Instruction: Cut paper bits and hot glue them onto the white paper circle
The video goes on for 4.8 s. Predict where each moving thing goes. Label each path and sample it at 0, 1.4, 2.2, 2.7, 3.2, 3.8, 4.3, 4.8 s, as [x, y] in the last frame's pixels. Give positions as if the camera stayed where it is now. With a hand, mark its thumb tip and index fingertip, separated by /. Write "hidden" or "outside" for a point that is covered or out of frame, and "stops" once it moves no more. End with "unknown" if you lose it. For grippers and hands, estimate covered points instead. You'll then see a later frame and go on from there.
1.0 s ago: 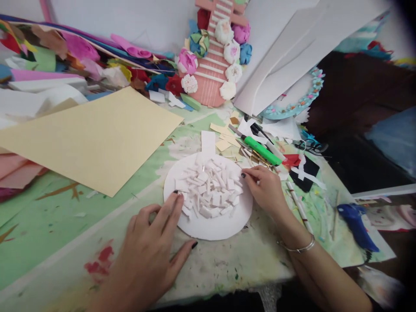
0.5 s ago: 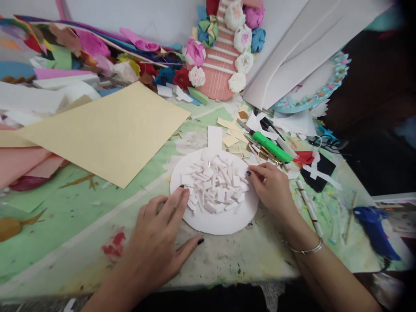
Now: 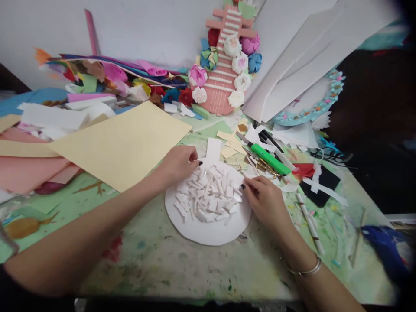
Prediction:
bunch of thin white paper strips: hidden hidden hidden hidden [259, 193] [259, 193] [249, 179] [276, 163]
left hand: [197, 162]/[194, 162] [196, 165]/[199, 173] [190, 167]/[191, 162] [192, 165]/[192, 161] [194, 238]/[204, 180] [203, 212]/[210, 177] [197, 220]/[206, 174] [192, 197]/[205, 193]
right hand: [246, 185]/[241, 185] [245, 187]/[241, 188] [244, 191]/[240, 176] [245, 189]/[234, 177] [222, 202]/[220, 174] [205, 208]/[208, 179] [251, 183]/[255, 172] [276, 172]/[271, 170]

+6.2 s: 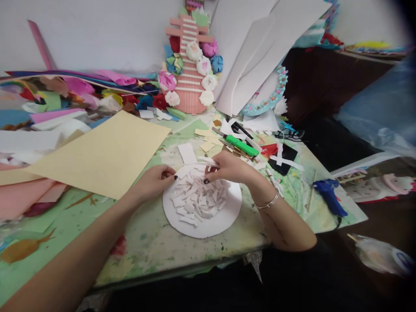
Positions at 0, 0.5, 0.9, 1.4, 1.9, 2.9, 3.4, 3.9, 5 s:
white paper circle with tab and paper bits: [202, 198] [203, 199] [210, 207] [215, 213] [168, 191] [183, 194] [178, 194] stops
bunch of thin white paper strips: [209, 162] [216, 161] [226, 153] [228, 149] [227, 145] [226, 145] [225, 145] [228, 137] [214, 137]
left hand: [177, 177]/[175, 177] [176, 176]/[175, 172] [183, 179]/[175, 182] [193, 186]/[191, 180] [149, 173]/[147, 166] [163, 176]/[161, 170] [159, 174]/[156, 169] [159, 173]/[158, 168] [158, 171]/[159, 168]
right hand: [206, 179]/[211, 176] [211, 182]/[214, 179] [226, 161]/[225, 167] [230, 160]/[233, 164] [229, 147]/[225, 141] [194, 183]/[192, 179] [228, 148]/[226, 150] [233, 147]/[232, 146] [211, 146]/[215, 150]

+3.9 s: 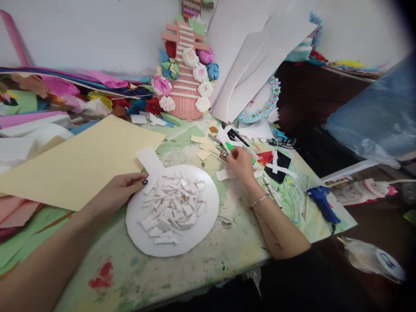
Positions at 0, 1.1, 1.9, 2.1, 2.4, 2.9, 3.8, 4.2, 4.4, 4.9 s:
bunch of thin white paper strips: [225, 146] [211, 146] [198, 136] [197, 133] [194, 139] [193, 133] [194, 135] [190, 136] [191, 139] [188, 146]
right hand: [230, 156]/[228, 154] [208, 154]/[212, 158] [207, 144]/[207, 146] [203, 143]/[205, 146] [200, 148]/[200, 146] [190, 149]/[195, 154] [197, 147]/[196, 147] [195, 143]/[196, 145] [193, 152]/[193, 152] [192, 158]/[191, 159]

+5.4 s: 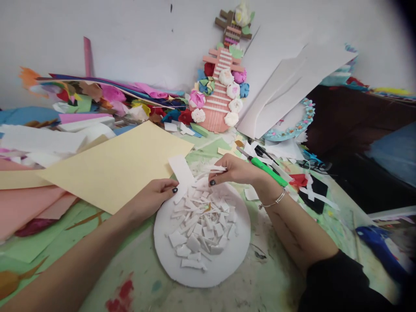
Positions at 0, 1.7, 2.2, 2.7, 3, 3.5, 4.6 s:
white paper circle with tab and paper bits: [202, 230] [227, 156] [233, 156] [241, 155] stops
large pale yellow paper sheet: [124, 166] [124, 166] [124, 166] [139, 173] [133, 170] [199, 223] outside
blue hot glue gun: [384, 251] [384, 251] [384, 251] [384, 251] [384, 251] [384, 251] [377, 244]
bunch of thin white paper strips: [215, 169] [270, 170] [262, 178] [261, 178] [263, 177] [242, 202] [213, 223]
left hand: [181, 194]/[181, 188] [197, 147]/[194, 142] unknown
right hand: [213, 187]/[211, 187] [274, 185]/[272, 186] [267, 193]/[266, 192] [265, 198]/[265, 195] [266, 195]/[263, 194] [248, 212]/[240, 205] [377, 254]/[390, 261]

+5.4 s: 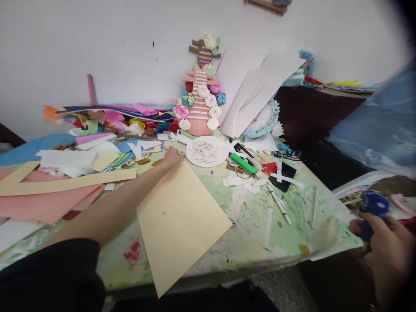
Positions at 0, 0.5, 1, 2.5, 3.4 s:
white paper circle with tab and paper bits: [207, 151] [210, 149] [213, 147] [201, 219] [201, 219]
blue hot glue gun: [370, 210] [362, 214] [365, 218] [223, 157] [229, 172]
bunch of thin white paper strips: hidden hidden [182, 137] [169, 181] [177, 201]
right hand: [356, 214]/[365, 217] [338, 214]/[350, 221] [348, 223]/[350, 229] [226, 165]/[223, 160] [221, 186]/[223, 183]

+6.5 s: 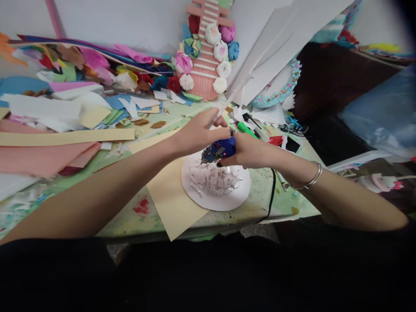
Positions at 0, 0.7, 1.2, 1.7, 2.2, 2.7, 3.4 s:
blue hot glue gun: [221, 149] [228, 142] [237, 146] [210, 147] [215, 141] [232, 136] [260, 149]
bunch of thin white paper strips: [226, 106] [184, 126] [188, 138] [182, 132] [182, 132] [182, 133] hidden
left hand: [227, 132]/[223, 128] [181, 132]/[182, 144] [182, 150]/[179, 156] [180, 147]/[178, 150] [179, 146]/[178, 151] [179, 147]/[178, 151] [181, 152]/[185, 156]
right hand: [220, 164]/[224, 156] [225, 158]/[233, 155] [234, 162]/[237, 158] [208, 165]/[220, 158] [212, 158]/[224, 152] [228, 152]/[238, 148] [252, 166]/[255, 161]

